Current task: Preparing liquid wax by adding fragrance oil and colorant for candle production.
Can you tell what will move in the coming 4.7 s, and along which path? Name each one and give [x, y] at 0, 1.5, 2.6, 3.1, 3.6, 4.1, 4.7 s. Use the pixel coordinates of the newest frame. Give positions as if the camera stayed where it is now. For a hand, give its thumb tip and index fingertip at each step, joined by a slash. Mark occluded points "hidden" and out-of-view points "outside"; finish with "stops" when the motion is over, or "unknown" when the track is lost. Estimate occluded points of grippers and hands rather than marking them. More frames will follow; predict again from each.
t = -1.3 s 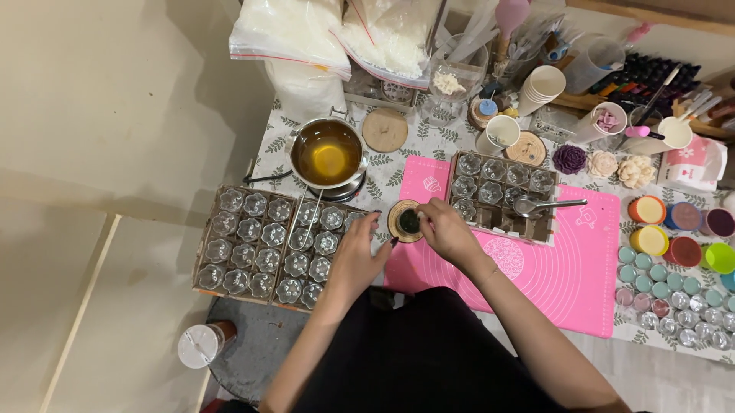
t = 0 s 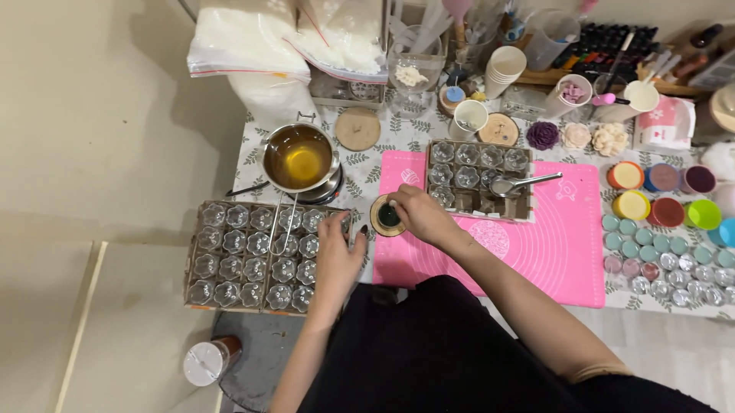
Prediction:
left hand: [361, 235]/[345, 212] [366, 235]/[352, 213] [370, 232]/[358, 208] [371, 225]/[359, 202] [368, 222]/[359, 203] stops

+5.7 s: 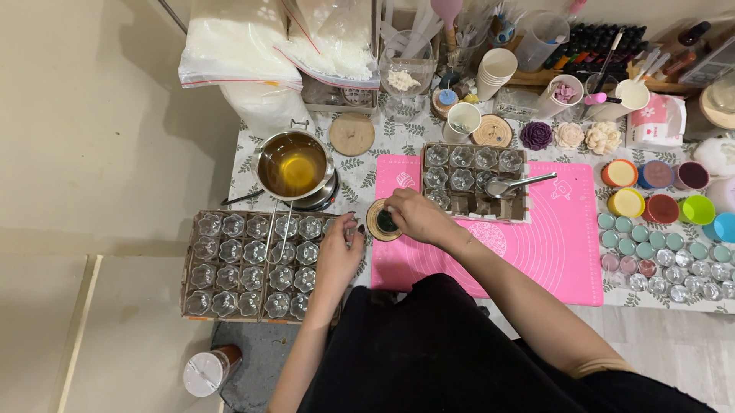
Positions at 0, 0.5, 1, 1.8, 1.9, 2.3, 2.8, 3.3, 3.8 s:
small white stirring spoon: [389, 210] [392, 212] [388, 209] [412, 210] [412, 210] [412, 210] hidden hidden hidden
left hand: [358, 233]/[349, 214] [357, 232]/[349, 214] [358, 231]/[350, 212] [377, 222]/[362, 197] [398, 210]/[382, 181] [511, 182]/[504, 146] [539, 151]/[528, 117] [564, 136]/[550, 105] [566, 131]/[555, 101]
right hand: [393, 214]/[387, 206] [394, 214]/[390, 208] [392, 215]/[389, 206] [473, 197]/[474, 176] [521, 179]/[525, 158] [669, 62]/[678, 41] [647, 53]/[648, 32] [693, 60]/[694, 47] [653, 53]/[657, 37]

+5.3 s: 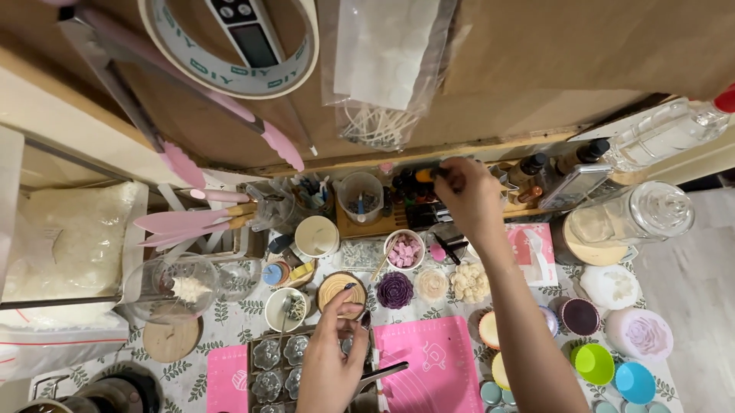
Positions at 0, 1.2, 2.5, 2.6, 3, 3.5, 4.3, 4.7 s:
left hand: [362, 330]/[347, 290] [373, 326]/[360, 281] [378, 326]/[363, 283] [379, 327]/[364, 283] stops
right hand: [438, 183]/[443, 169] [399, 203]/[403, 188] [478, 170]/[475, 164] [483, 168]/[477, 163] [452, 173]/[458, 162] [450, 179]/[459, 167] [467, 161]/[467, 161] [477, 162]/[477, 156]

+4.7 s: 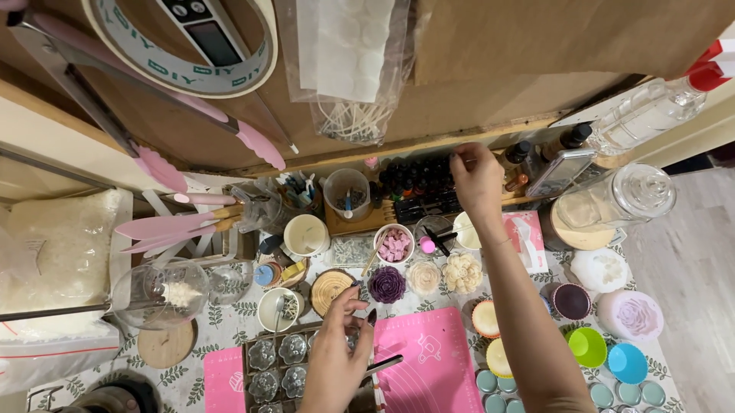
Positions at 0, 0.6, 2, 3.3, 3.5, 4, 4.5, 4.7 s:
blue dye bottle: hidden hidden [402, 248] outside outside outside outside outside
black bottle cap: hidden hidden [424, 245] outside outside outside outside outside
left hand: [369, 328]/[354, 285] [373, 330]/[359, 286] [315, 311]/[359, 280] outside outside outside outside outside
right hand: [455, 158]/[455, 151] [434, 168]/[428, 157] [439, 247]/[432, 237] outside outside outside outside outside

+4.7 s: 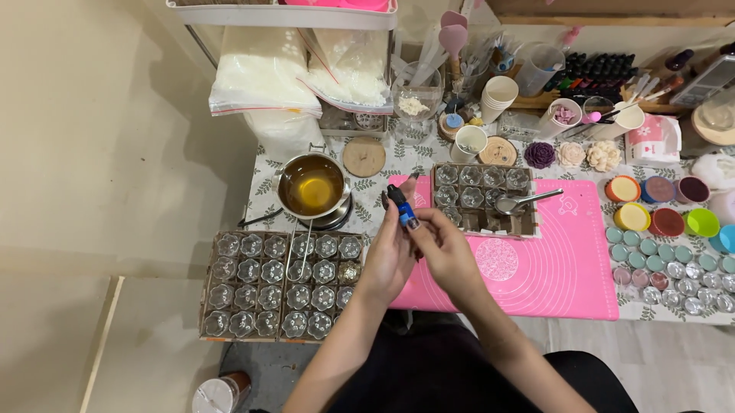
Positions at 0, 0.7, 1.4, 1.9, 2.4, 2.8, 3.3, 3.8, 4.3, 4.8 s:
blue dye bottle: [407, 215] [421, 218] [413, 217] [412, 226] [405, 224] [406, 227] [416, 216] [411, 221] stops
black bottle cap: [395, 195] [400, 219] [393, 223] [392, 229] [389, 227] [390, 228] [357, 233] [343, 239] stops
left hand: [386, 206]/[412, 186] [396, 220]/[394, 220] [391, 226]/[387, 222] [389, 227]/[385, 228] [384, 228]/[380, 230] [388, 232]/[383, 229] [349, 224]/[362, 250] [330, 230]/[347, 254] stops
right hand: [413, 229]/[409, 221] [426, 227]/[421, 212] [423, 224]/[411, 213] [421, 227]/[410, 223] [417, 228]/[410, 229] [416, 230]/[409, 232] [432, 214]/[421, 217] [413, 226]/[413, 220] stops

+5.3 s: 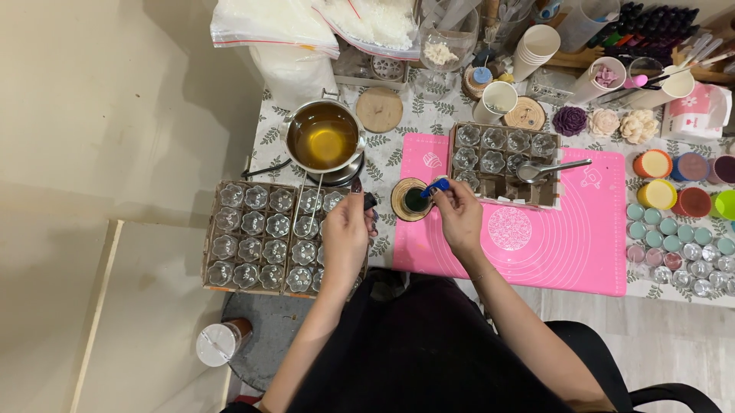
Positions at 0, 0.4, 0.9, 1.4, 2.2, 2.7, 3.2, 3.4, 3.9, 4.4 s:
black bottle cap: [370, 201] [371, 201] [374, 202] [372, 204] [377, 202] [377, 202] [378, 203] [379, 202] [383, 202] [405, 203]
left hand: [357, 192]/[372, 214] [359, 193]/[373, 214] [363, 195]/[375, 216] [364, 196]/[376, 215] [368, 199]/[376, 214] [368, 199]/[376, 215] [368, 199]/[378, 215] [369, 198]/[378, 214] [380, 206]/[378, 203] [400, 207]/[401, 202]
right hand: [436, 191]/[436, 183] [433, 191]/[434, 182] [436, 190]/[436, 181] [437, 189]/[439, 181] [437, 189]/[439, 181] [438, 186]/[439, 178] [438, 188]/[440, 180] [439, 188]/[440, 179] [454, 187]/[450, 189] [452, 192]/[446, 199]

